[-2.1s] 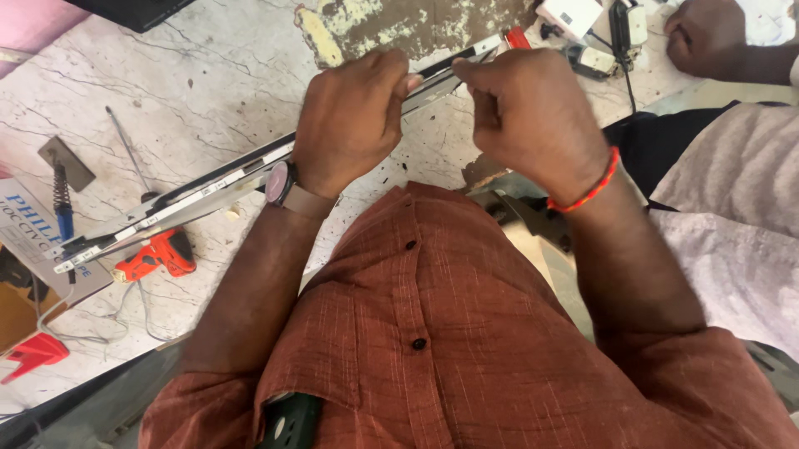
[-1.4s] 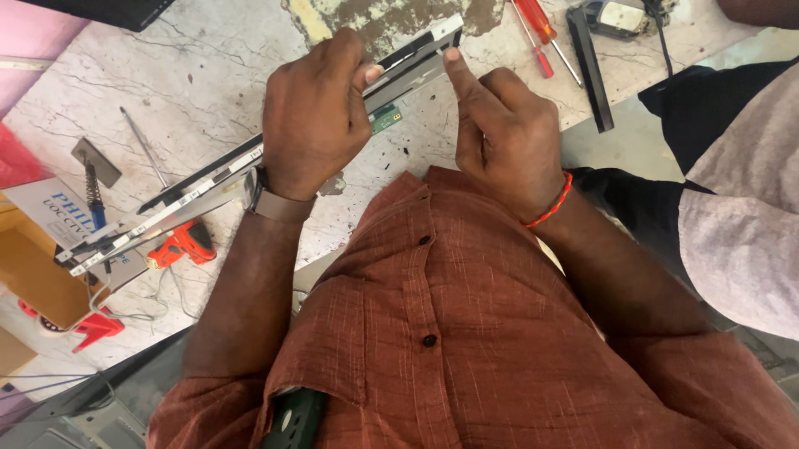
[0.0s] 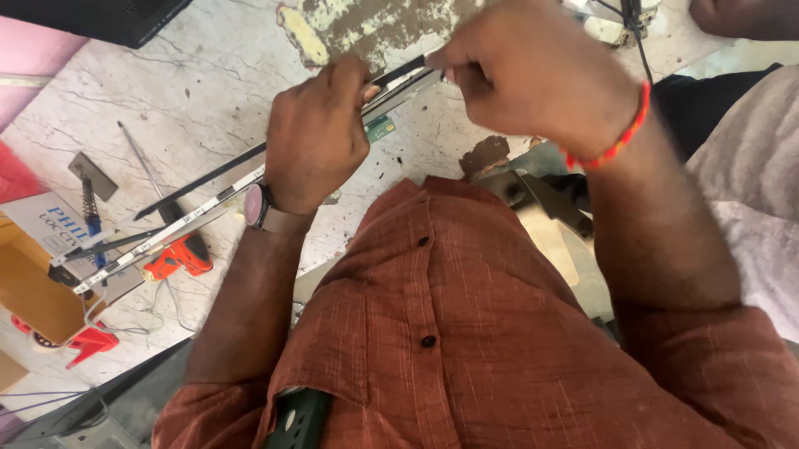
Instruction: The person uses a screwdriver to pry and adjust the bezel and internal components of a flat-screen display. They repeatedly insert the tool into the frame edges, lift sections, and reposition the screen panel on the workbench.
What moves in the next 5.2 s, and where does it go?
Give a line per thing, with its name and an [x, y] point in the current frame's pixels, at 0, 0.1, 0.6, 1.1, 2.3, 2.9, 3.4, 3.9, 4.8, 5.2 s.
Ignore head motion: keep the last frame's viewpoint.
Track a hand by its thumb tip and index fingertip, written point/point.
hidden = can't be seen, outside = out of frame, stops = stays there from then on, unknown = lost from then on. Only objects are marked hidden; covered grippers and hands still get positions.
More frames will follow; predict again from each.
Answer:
flat LCD screen panel: [256, 182] [250, 182] [373, 103] [384, 101] [382, 96] [382, 88] [384, 90] [395, 88] stops
thin metal bezel frame: [250, 155] [247, 154] [266, 132] [390, 70] [389, 74] [386, 68] [387, 71] [394, 68] [399, 63] [399, 62]
green-handled screwdriver: hidden hidden [500, 107] [506, 110] [488, 115] [498, 68] [489, 103] [476, 111] [490, 111] [488, 113]
left hand: [351, 86]/[359, 82] [343, 90]/[356, 83] [370, 70]/[363, 76] [373, 60]/[370, 73] [366, 73]/[370, 77] [366, 66]/[366, 71] [371, 65]/[369, 75] [384, 68]/[376, 74] [391, 60]/[380, 73] [390, 57]/[380, 72]
right hand: [468, 76]/[441, 66] [471, 91]/[439, 69] [475, 92]/[463, 70] [480, 89]/[469, 62] [462, 92]/[459, 54] [476, 76]/[458, 63] [467, 93]/[455, 76] [453, 96]/[446, 68] [468, 98]/[459, 76] [466, 100]/[458, 78]

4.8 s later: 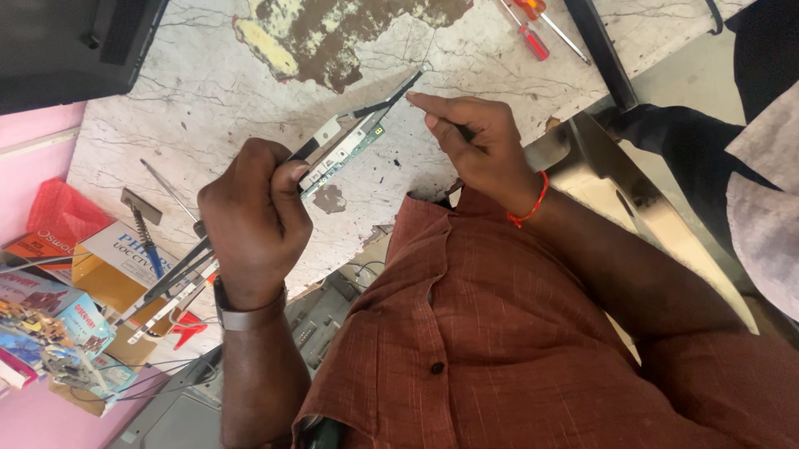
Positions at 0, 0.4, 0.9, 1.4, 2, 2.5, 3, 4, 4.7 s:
green-handled screwdriver: [461, 130] [459, 132] [458, 129] [451, 134] [480, 97] [466, 101] [453, 115] [465, 94] [460, 111]
right hand: [429, 121]/[411, 98] [427, 124]/[411, 100] [426, 120]/[409, 96] [423, 123]/[410, 97] [456, 93]/[440, 76] [441, 100]/[426, 83] [431, 106]/[421, 81] [449, 94]/[434, 79] [440, 101]/[431, 78]

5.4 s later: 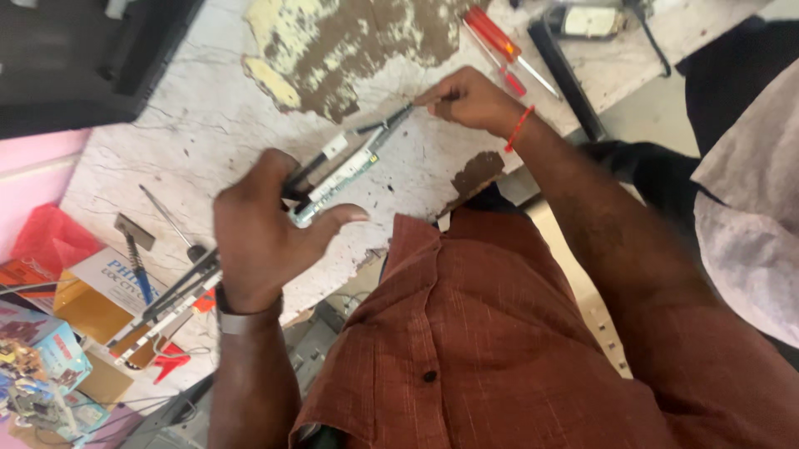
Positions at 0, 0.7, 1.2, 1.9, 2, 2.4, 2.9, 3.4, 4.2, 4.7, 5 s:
flat LCD screen panel: [312, 202] [250, 283] [162, 369] [158, 420] [147, 432] [137, 438] outside outside outside outside outside
thin metal bezel frame: [310, 167] [235, 276] [67, 322] [96, 401] [87, 415] [52, 417] outside outside outside outside outside
green-handled screwdriver: hidden hidden [329, 75] [50, 400] [53, 389] outside [104, 443] [123, 444] [290, 442] outside outside
left hand: [357, 200]/[298, 186] [315, 235]/[287, 231] outside [159, 413]/[114, 415] outside/[108, 420] outside/[98, 377] outside/[39, 447] outside outside outside outside
right hand: [431, 111]/[417, 104] [412, 119]/[422, 99] [324, 165]/[340, 123] [194, 357]/outside [197, 350]/[100, 444] [175, 369]/outside [207, 393]/outside [192, 393]/outside [283, 422]/[203, 403] outside outside

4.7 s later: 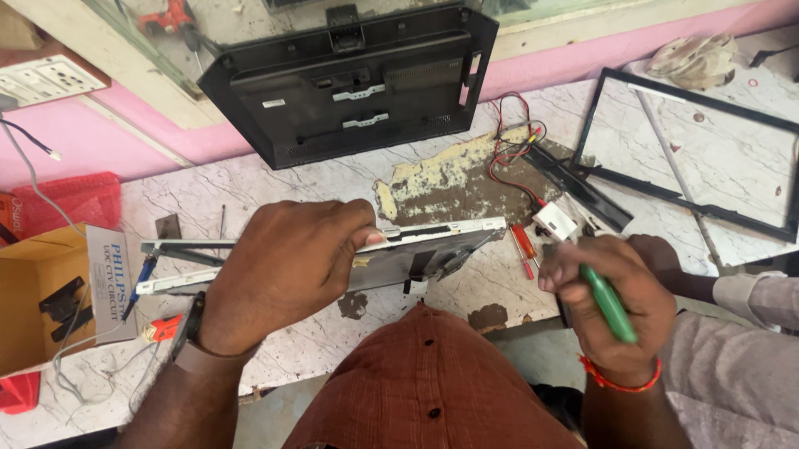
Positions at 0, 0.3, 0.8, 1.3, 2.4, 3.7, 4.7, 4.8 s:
flat LCD screen panel: [377, 264] [378, 263] [379, 261] [381, 259] [383, 266] [401, 259] [421, 247] [421, 248]
thin metal bezel frame: [393, 232] [394, 233] [394, 232] [397, 236] [416, 238] [232, 225] [257, 219] [265, 223]
green-handled screwdriver: [599, 293] [550, 319] [530, 317] hidden [511, 323] [496, 288] [489, 262] [493, 262]
left hand: [362, 235]/[362, 229] [358, 230]/[368, 223] [360, 231]/[368, 223] [361, 244]/[373, 231] [393, 237]/[375, 242] [414, 223]/[394, 224] [422, 213]/[421, 213] [424, 210]/[433, 205]
right hand: [563, 287]/[566, 247] [503, 279]/[513, 267] [499, 268]/[498, 269] [483, 271]/[485, 266] [490, 268]/[470, 256] [488, 295]/[483, 256] [486, 282]/[493, 242] [493, 276]/[495, 242]

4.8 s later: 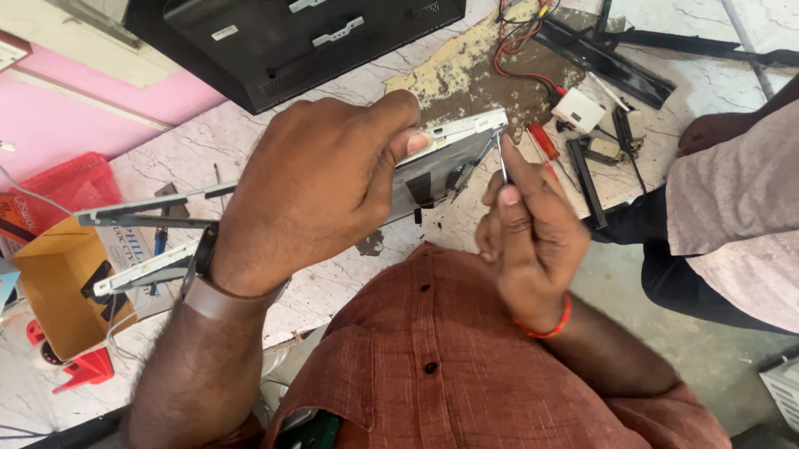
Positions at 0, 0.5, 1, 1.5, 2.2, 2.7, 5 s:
flat LCD screen panel: [409, 178] [400, 182] [391, 189] [398, 229] [327, 306] [327, 321] [370, 329]
thin metal bezel frame: [206, 192] [407, 126] [375, 167] [442, 186] [406, 139] [364, 139] [298, 149]
green-handled screwdriver: [506, 175] [531, 174] [551, 188] [521, 202] hidden hidden [502, 361]
left hand: [402, 129]/[413, 120] [402, 124]/[385, 128] [388, 151]/[372, 153] [381, 205]/[375, 186] [235, 171]/[250, 139] [139, 175]/[156, 158] [193, 233]/[185, 154]
right hand: [508, 192]/[505, 148] [542, 186]/[519, 151] [490, 202]/[507, 167] [467, 213]/[477, 178] [508, 309]/[496, 281] [506, 321]/[489, 306] [499, 374]/[484, 325]

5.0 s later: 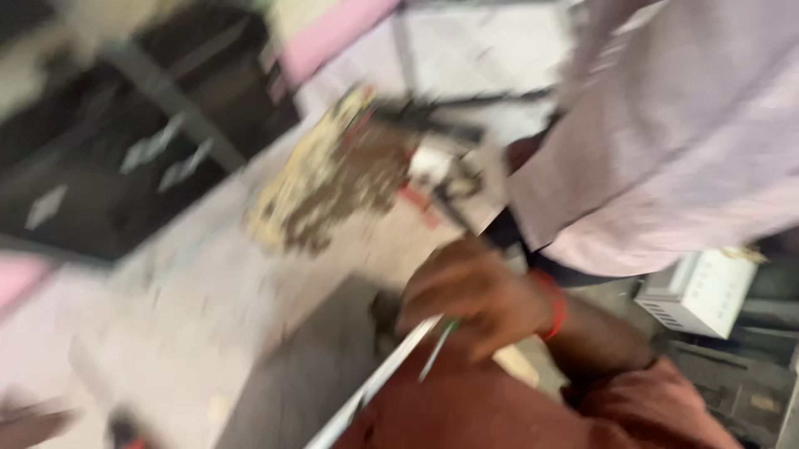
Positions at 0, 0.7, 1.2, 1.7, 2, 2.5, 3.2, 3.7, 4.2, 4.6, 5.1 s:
flat LCD screen panel: [331, 380] [289, 414] outside [247, 426] [257, 406] [278, 343] [301, 325] [285, 321] [278, 331] [283, 335] [279, 345]
green-handled screwdriver: [441, 340] [396, 264] hidden hidden hidden [442, 233] [433, 252] [421, 251] [412, 261] [413, 266] [409, 245]
left hand: [119, 390]/[82, 321] outside outside outside outside outside/[175, 444] outside/[216, 426] outside/[187, 420] outside/[156, 438] outside [281, 446]/outside
right hand: [444, 352]/[414, 322] [358, 289]/[350, 274] [355, 283]/[372, 290] [387, 284]/[387, 287] [404, 259]/[409, 255] [423, 244]/[438, 243] [415, 264]/[416, 256] [403, 264]/[404, 250] [394, 273]/[396, 258] [395, 276]/[398, 263] [410, 250]/[402, 236]

